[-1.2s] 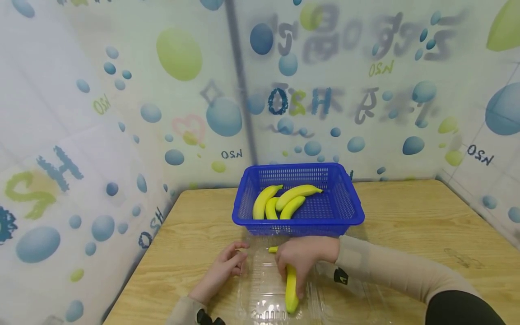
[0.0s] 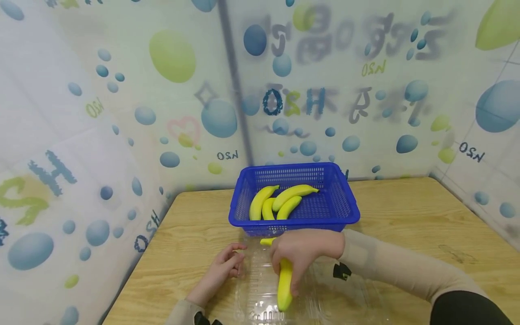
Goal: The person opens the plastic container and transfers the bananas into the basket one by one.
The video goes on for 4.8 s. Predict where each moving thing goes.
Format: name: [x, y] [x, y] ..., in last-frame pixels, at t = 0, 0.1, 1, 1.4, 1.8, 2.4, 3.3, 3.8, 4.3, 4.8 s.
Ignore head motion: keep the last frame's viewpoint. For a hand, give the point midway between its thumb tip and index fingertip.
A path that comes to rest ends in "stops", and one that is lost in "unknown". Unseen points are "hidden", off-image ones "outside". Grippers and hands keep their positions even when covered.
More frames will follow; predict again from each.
yellow banana: [285, 271] [285, 268] [286, 235] [291, 214] [296, 204] [308, 197] [320, 204] [323, 208] stops
right hand: [284, 286] [284, 285] [282, 253] [285, 231] [289, 217] [299, 204] [313, 216] [314, 219] [310, 221] [308, 215]

